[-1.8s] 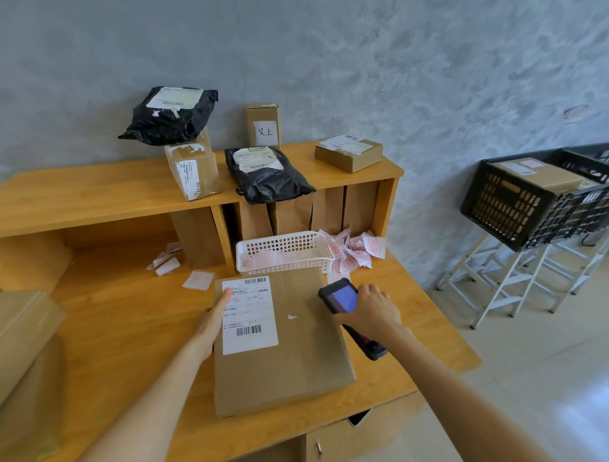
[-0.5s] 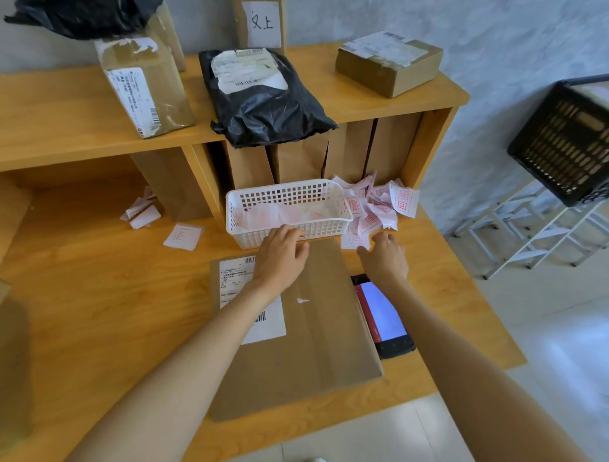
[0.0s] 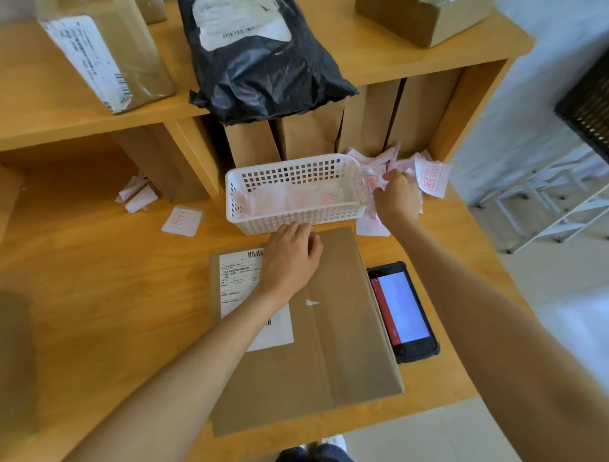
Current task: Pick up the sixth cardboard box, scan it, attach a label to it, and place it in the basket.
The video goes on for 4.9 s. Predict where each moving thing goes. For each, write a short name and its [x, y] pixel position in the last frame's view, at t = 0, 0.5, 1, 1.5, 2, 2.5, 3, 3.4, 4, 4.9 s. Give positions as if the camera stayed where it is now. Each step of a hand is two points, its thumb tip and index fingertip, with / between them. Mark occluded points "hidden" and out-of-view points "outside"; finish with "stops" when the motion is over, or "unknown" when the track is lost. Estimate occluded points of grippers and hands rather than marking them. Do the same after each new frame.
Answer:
white label with red stamp: [384, 162] [378, 162] [384, 178] [349, 237] [332, 287] [323, 298] [296, 283] [295, 275] [354, 210] [317, 207]
translucent label backing paper: hidden hidden hidden hidden hidden hidden hidden [272, 264] [268, 186] [258, 197]
left hand: [314, 235]/[310, 241] [315, 236]/[310, 242] [314, 234]/[311, 237] [313, 210]/[319, 212] [305, 267]/[309, 264] [296, 276]/[302, 278] [272, 259]/[283, 267] [265, 252]/[273, 258] [243, 183]/[249, 187] [251, 198]/[235, 178]
right hand: [387, 189]/[389, 176] [387, 167]/[391, 160] [411, 179]/[400, 175] [363, 215]/[355, 205] [329, 255]/[315, 243] [315, 268]/[306, 256] [278, 258]/[295, 269] [300, 260]/[305, 278] [358, 189]/[361, 201] [327, 193]/[330, 200]

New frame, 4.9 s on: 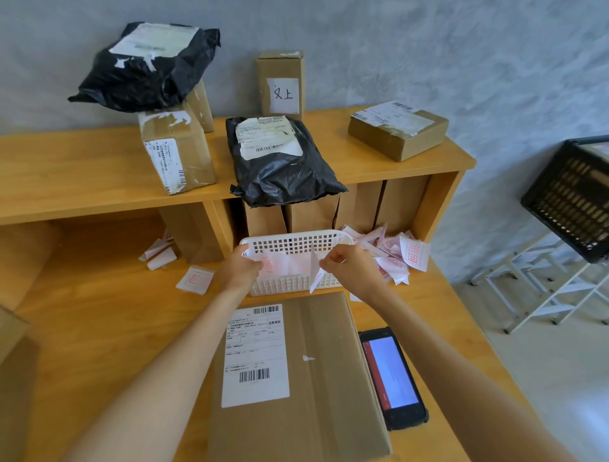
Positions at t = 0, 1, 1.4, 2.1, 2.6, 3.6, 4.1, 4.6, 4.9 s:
white label with red stamp: [316, 271] [314, 299] [317, 312] [318, 319] [318, 319] [317, 321] stops
left hand: [260, 262]/[248, 244] [293, 294]/[297, 294] [302, 316]/[301, 312] [312, 333]/[300, 319] [306, 333]/[291, 314] [301, 313]/[299, 308] [315, 329]/[312, 296] [317, 329]/[302, 294] [250, 333]/[239, 306]
right hand: [324, 260]/[327, 266] [327, 302]/[337, 301] [339, 310]/[344, 317] [325, 327]/[339, 319] [336, 328]/[349, 318] [334, 308]/[342, 302] [321, 335]/[319, 300] [319, 333]/[331, 297] [338, 340]/[354, 311]

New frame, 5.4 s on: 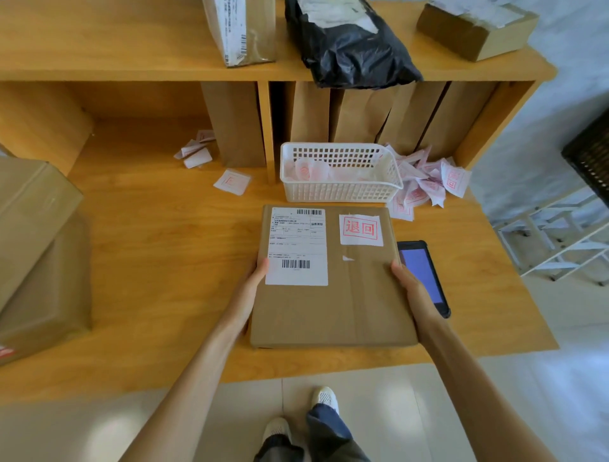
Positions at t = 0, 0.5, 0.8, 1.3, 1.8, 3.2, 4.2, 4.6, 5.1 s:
flat taped cardboard box: [331, 276] [379, 265] [552, 265] outside outside outside outside outside outside
white label with red stamp: [361, 230] [443, 223] outside hidden hidden outside outside outside outside
left hand: [272, 258]/[285, 255] [311, 237]/[327, 229] [514, 217]/[498, 198] outside outside outside outside outside outside
right hand: [391, 260]/[374, 259] [476, 277]/[457, 259] outside unknown

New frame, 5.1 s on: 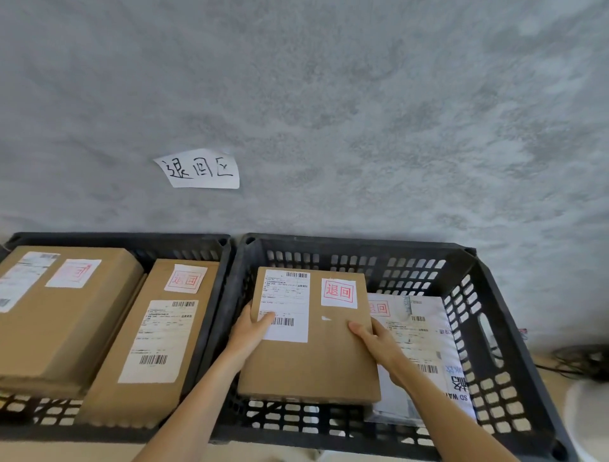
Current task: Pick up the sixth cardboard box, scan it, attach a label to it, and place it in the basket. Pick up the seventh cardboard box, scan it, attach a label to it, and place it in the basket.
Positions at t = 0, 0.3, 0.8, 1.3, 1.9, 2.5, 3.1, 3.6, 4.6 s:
flat taped cardboard box: [310, 333] [308, 333] [307, 341] [307, 344] [310, 350] [310, 350] hidden hidden hidden
white label with red stamp: [339, 292] [335, 295] [333, 308] [333, 313] [334, 314] [334, 314] hidden hidden hidden
left hand: [274, 311]/[265, 299] [274, 314]/[265, 309] [276, 324]/[267, 323] [277, 329]/[266, 327] [279, 309]/[276, 287] [43, 257]/[36, 216] unknown
right hand: [351, 320]/[355, 316] [344, 322]/[354, 319] [341, 332]/[361, 325] [345, 340]/[361, 323] [349, 324]/[350, 299] [157, 232]/[162, 188] unknown

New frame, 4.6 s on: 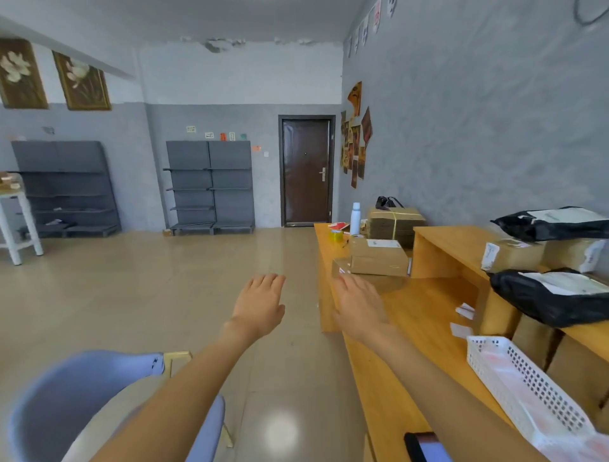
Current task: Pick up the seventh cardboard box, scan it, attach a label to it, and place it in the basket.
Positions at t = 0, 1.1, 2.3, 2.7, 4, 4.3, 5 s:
flat cardboard box with white scuffs: [378, 256] [378, 256] [372, 255] [373, 250] [382, 303] [395, 321] [422, 352]
left hand: [283, 298]/[283, 269] [323, 232]/[327, 222] [372, 237]/[372, 243] [371, 232]/[377, 242] [389, 271]/[401, 287] [404, 288]/[411, 303] [431, 320]/[433, 332]
right hand: [336, 304]/[333, 280] [365, 239]/[369, 232] [381, 251]/[390, 266] [377, 248]/[382, 258] [376, 297]/[389, 313] [395, 318]/[408, 336] [446, 417]/[472, 461]

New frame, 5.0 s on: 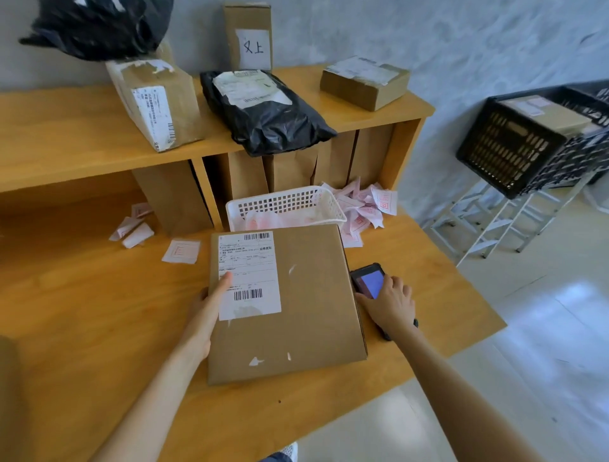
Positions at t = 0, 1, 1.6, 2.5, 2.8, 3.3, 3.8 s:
black handheld scanner: [383, 300] [353, 270] [335, 325] [388, 307] [380, 306] [384, 310] [384, 310]
flat cardboard box with white scuffs: [284, 300] [290, 307] [283, 310] [306, 320] stops
left hand: [234, 272]/[239, 278] [232, 296]/[233, 303] [226, 298]/[232, 303] [250, 296]/[244, 301] [275, 263]/[263, 248] [311, 247]/[303, 258] [315, 246]/[303, 257]
right hand: [356, 289]/[387, 275] [340, 269]/[360, 240] [316, 355]/[325, 305] [366, 299]/[397, 278] [360, 292]/[388, 278] [382, 231]/[379, 244] [372, 227]/[370, 227]

